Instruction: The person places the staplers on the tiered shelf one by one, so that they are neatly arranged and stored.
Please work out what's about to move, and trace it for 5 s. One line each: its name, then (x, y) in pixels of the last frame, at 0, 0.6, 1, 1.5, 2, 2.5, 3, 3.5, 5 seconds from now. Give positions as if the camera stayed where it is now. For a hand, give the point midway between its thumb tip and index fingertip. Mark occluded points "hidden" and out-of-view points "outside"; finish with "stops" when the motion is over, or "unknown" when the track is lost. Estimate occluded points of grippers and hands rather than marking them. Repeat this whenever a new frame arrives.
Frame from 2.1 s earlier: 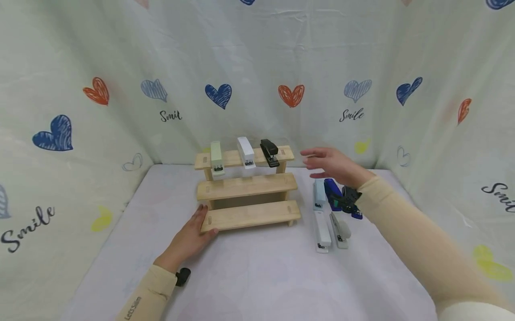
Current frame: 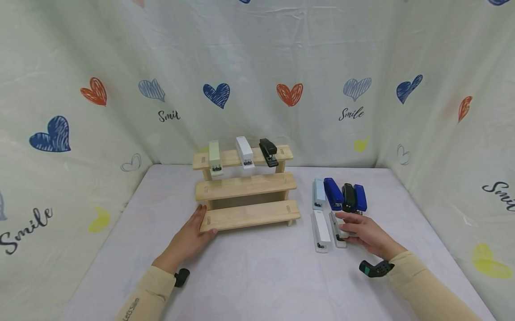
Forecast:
light grey stapler: (340, 229) (339, 229) (339, 229) (339, 229) (339, 229) (342, 224) (322, 201) (256, 197) (220, 191)
right hand: (337, 222) (337, 222) (337, 222) (338, 222) (338, 222) (341, 217) (320, 198) (251, 191) (213, 183)

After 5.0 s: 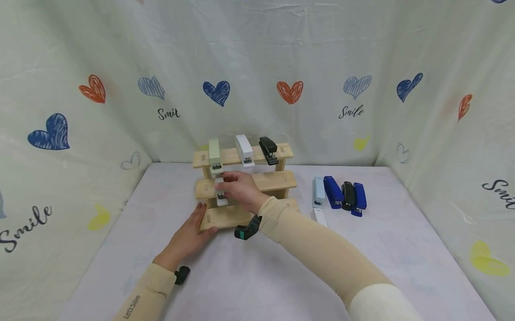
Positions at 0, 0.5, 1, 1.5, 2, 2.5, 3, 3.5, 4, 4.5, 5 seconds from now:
white stapler: (320, 218) (320, 218) (320, 218) (320, 218) (320, 218) (320, 218) (324, 229) stops
right hand: (213, 181) (212, 181) (211, 181) (213, 181) (277, 194) (325, 218) (319, 223) (318, 223) (318, 224) (320, 224) (322, 222)

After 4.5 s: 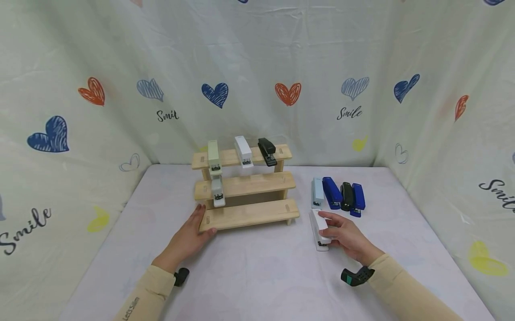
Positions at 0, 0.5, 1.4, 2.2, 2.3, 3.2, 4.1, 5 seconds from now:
white stapler: (320, 229) (322, 230) (322, 216) (285, 202) (281, 200) (254, 189) (250, 186) (250, 186)
right hand: (318, 224) (321, 223) (320, 209) (281, 196) (276, 193) (248, 181) (242, 178) (242, 177)

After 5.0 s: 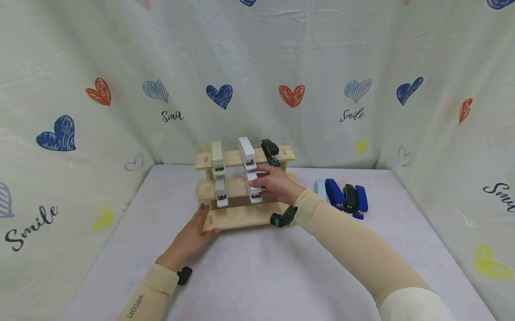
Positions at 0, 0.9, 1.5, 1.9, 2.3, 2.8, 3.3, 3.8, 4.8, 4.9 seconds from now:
right hand: (246, 177) (246, 176) (290, 185) (345, 185) (369, 194) (363, 196) (363, 196) (362, 197) (370, 196) (370, 194)

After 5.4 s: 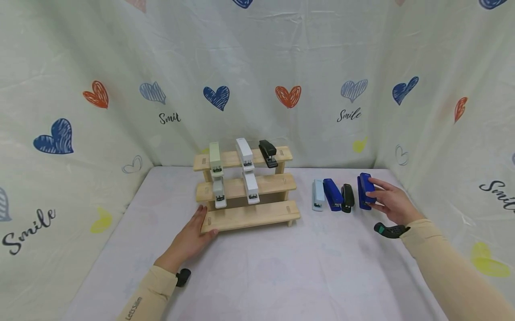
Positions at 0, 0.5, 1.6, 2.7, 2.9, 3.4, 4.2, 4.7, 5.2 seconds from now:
dark blue stapler: (366, 191) (349, 184) (292, 186) (276, 184) stops
right hand: (368, 187) (351, 180) (292, 181) (272, 176) (273, 175) (273, 175) (295, 174) (336, 180) (355, 189)

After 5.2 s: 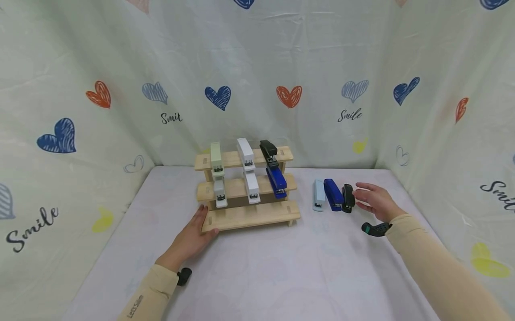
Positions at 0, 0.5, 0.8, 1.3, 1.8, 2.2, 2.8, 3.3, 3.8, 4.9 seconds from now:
black stapler: (348, 198) (347, 198) (348, 197) (347, 197) (346, 197) (345, 197) (353, 198) (353, 197) (339, 201) (261, 232)
right hand: (355, 189) (350, 193) (349, 195) (348, 194) (348, 194) (349, 196) (357, 196) (357, 196) (345, 199) (263, 230)

